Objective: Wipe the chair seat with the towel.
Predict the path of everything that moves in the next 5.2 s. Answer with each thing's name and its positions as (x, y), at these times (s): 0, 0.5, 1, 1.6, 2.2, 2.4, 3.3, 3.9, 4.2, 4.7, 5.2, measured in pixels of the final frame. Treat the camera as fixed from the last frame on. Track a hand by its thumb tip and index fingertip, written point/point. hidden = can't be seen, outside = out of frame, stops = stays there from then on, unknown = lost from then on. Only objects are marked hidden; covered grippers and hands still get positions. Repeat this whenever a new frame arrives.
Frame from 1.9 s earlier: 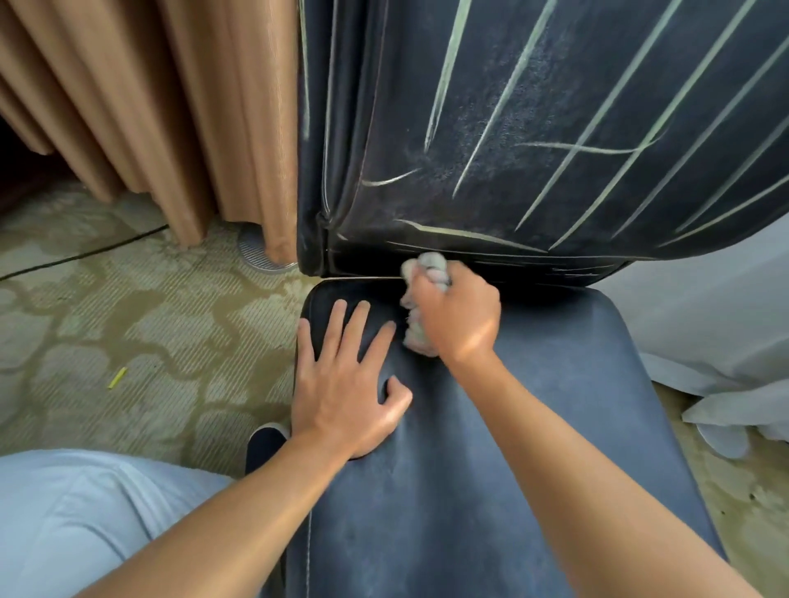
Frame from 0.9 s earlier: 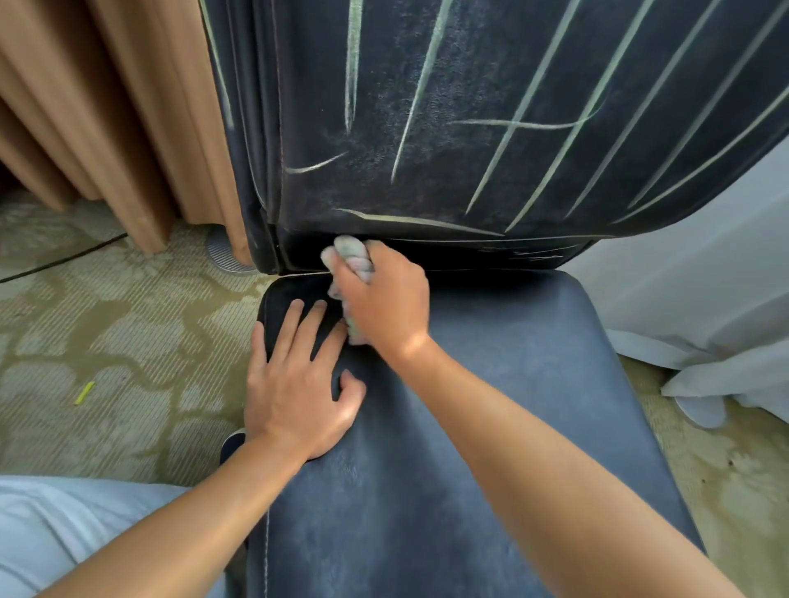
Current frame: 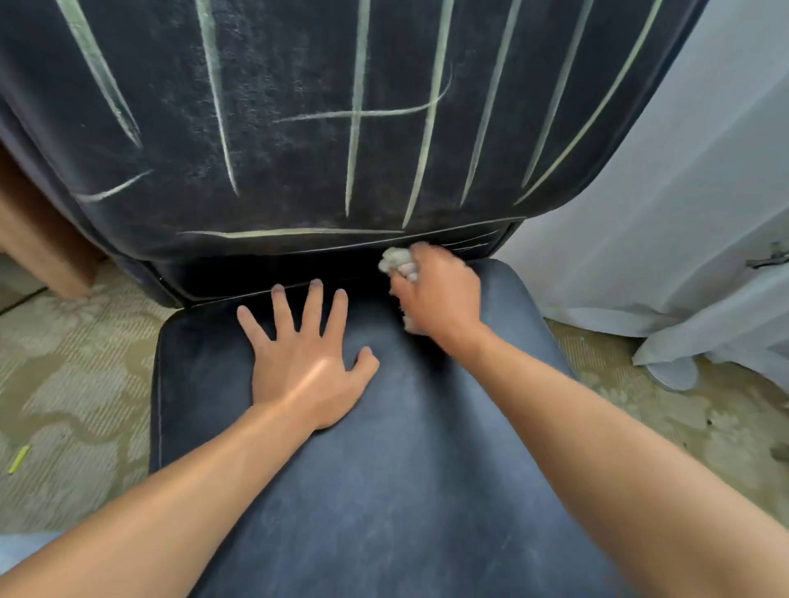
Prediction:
small pale green-grey towel: (401, 274) (485, 256) (503, 259) (38, 306) (569, 399) (569, 395) (532, 549) outside outside outside outside
left hand: (366, 343)/(337, 286) (365, 345)/(334, 291) (364, 344)/(334, 288) (363, 355)/(326, 293) (367, 405)/(331, 344) (377, 417)/(331, 353) outside/(315, 591) outside/(304, 538) outside/(301, 532) (232, 575)/(284, 522) (126, 564)/(191, 531)
right hand: (402, 266)/(416, 270) (492, 241)/(495, 252) (509, 240)/(511, 258) (71, 326)/(89, 315) (562, 422)/(567, 407) (559, 408)/(572, 407) (506, 597)/(530, 563) outside outside outside outside

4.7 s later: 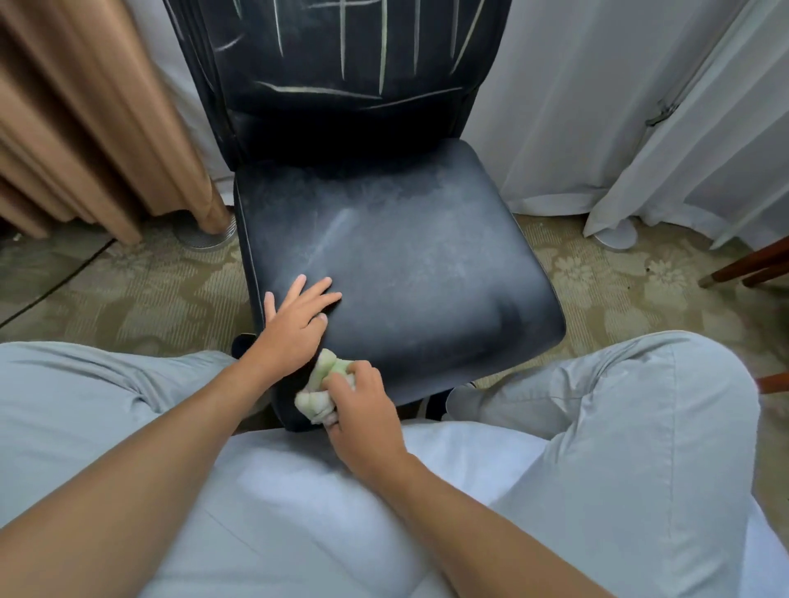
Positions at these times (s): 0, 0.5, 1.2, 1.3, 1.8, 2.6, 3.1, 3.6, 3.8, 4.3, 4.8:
small pale green-grey towel: (322, 390) (283, 389) (253, 282) (265, 289) (452, 247) (529, 291) (518, 230) (516, 191) (519, 240) (518, 192) (512, 230)
left hand: (319, 314)/(340, 292) (264, 306)/(292, 291) (321, 332)/(313, 327) (341, 364)/(324, 350) (351, 335)/(318, 288) (505, 264)/(503, 234) (495, 239)/(500, 207) stops
right hand: (335, 413)/(335, 397) (303, 407)/(295, 384) (281, 295)/(262, 276) (287, 303)/(264, 284) (458, 273)/(450, 244) (529, 267)/(527, 275) (515, 222)/(519, 214) (513, 185)/(514, 193) (513, 229)/(516, 236) (513, 182)/(514, 190) (510, 208)/(504, 219)

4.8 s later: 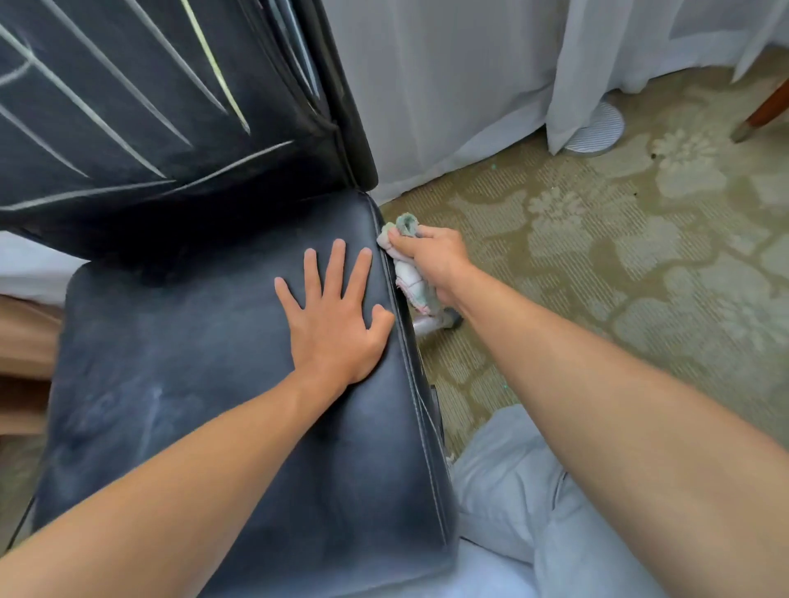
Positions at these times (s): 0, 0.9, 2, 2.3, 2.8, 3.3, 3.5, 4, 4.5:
small pale green-grey towel: (406, 259) (451, 485) (484, 543) (415, 378) (354, 198) (311, 215) (319, 235) (306, 223) (146, 273)
left hand: (374, 304)/(361, 249) (369, 299)/(356, 249) (360, 282)/(342, 237) (361, 281)/(342, 235) (318, 328)/(302, 275) (346, 360)/(325, 314) (359, 405)/(336, 350) (216, 418)/(188, 362) (205, 426)/(189, 370)
right hand: (385, 236)/(390, 248) (412, 455)/(433, 462) (448, 511)/(481, 502) (403, 340)/(414, 354) (344, 198)/(371, 192) (307, 222)/(311, 201) (314, 248)/(333, 224) (296, 237)/(322, 207) (144, 284)/(163, 269)

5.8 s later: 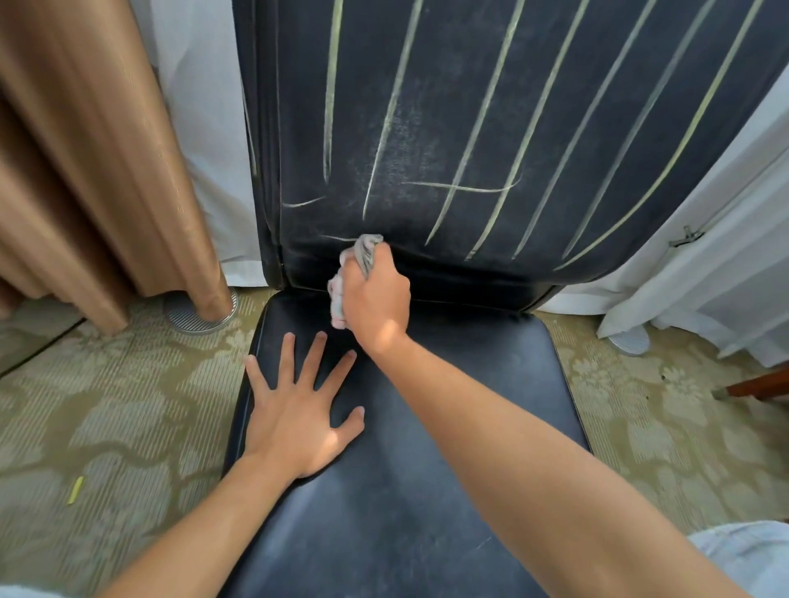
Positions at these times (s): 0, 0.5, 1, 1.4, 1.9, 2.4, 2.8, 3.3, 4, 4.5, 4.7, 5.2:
small pale green-grey towel: (354, 271) (336, 261) (409, 258) (279, 273) (360, 257) (364, 278) (278, 270) (373, 289) (481, 264) (596, 304) (557, 298) (487, 276)
left hand: (360, 405)/(346, 353) (362, 402)/(349, 344) (362, 409)/(347, 358) (362, 403)/(347, 347) (362, 401)/(348, 343) (361, 401)/(347, 343) (361, 396)/(343, 336) (360, 400)/(349, 346) (357, 389)/(349, 336) (354, 390)/(344, 343) stops
right hand: (350, 255)/(351, 262) (341, 245)/(346, 246) (412, 249)/(409, 250) (279, 254)/(285, 262) (369, 251)/(360, 263) (372, 267)/(369, 281) (281, 252)/(289, 271) (387, 282)/(385, 296) (498, 260)/(490, 279) (611, 306)/(608, 315) (569, 288)/(571, 299) (500, 275)/(503, 282)

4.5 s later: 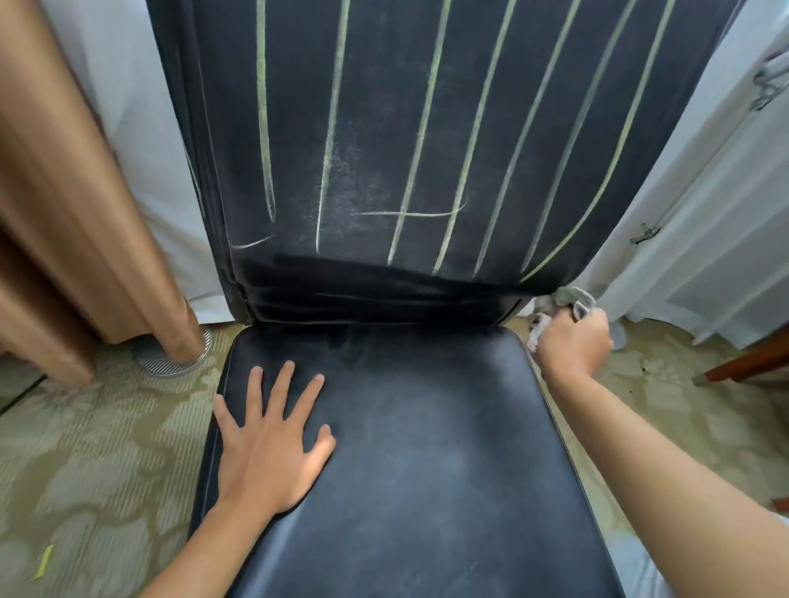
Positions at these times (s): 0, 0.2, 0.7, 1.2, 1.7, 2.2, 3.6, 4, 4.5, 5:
small pale green-grey towel: (557, 312) (519, 310) (449, 294) (385, 271) (497, 278) (498, 279) (295, 281) (225, 60) (272, 137) (243, 170)
left hand: (325, 425)/(313, 376) (326, 425)/(313, 373) (325, 426)/(312, 376) (324, 424)/(314, 373) (360, 413)/(348, 362) (360, 414)/(350, 362) (225, 330)/(233, 274) (245, 314)/(239, 226) (247, 320)/(239, 232) (242, 324)/(241, 235)
right hand: (571, 313)/(570, 321) (528, 300)/(533, 309) (461, 292)/(466, 298) (391, 264)/(396, 273) (507, 274)/(504, 289) (512, 274)/(505, 288) (299, 278)/(292, 245) (234, 29)/outside (267, 110)/(252, 94) (237, 161)/(246, 142)

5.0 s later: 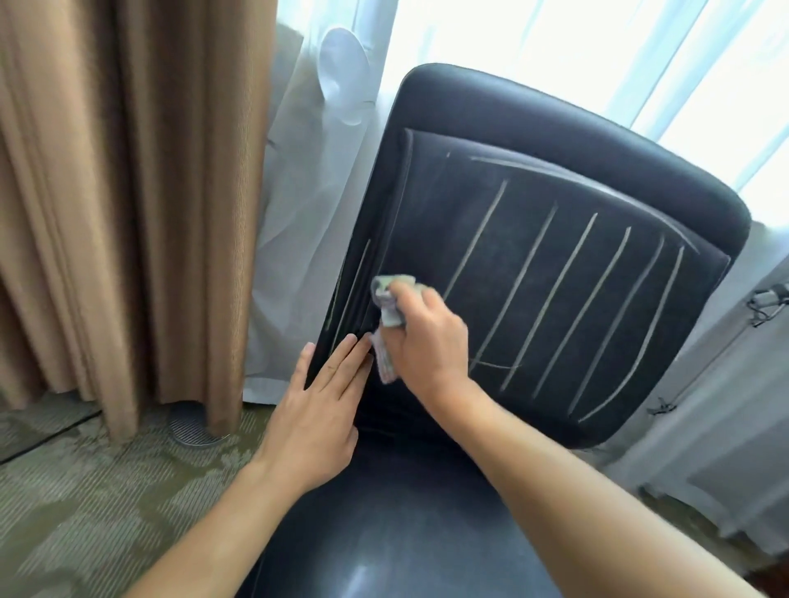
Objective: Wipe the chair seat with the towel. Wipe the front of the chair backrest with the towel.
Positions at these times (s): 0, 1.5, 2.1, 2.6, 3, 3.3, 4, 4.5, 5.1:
small pale green-grey towel: (390, 317) (299, 391) (314, 386) (311, 353) (328, 173) (398, 115) (325, 306) (300, 390) (419, 401)
left hand: (341, 423)/(361, 353) (300, 434)/(314, 411) (288, 395)/(293, 364) (316, 340)/(315, 327) (318, 161)/(312, 148) (436, 65)/(410, 83) (338, 283)/(340, 315) (318, 373)/(297, 379) (413, 366)/(433, 391)
right hand: (391, 312)/(394, 298) (318, 380)/(322, 378) (335, 368)/(337, 359) (353, 271)/(328, 220) (410, 66)/(446, 97) (431, 60)/(451, 96) (426, 64)/(449, 93) (431, 65)/(459, 72) (397, 398)/(405, 360)

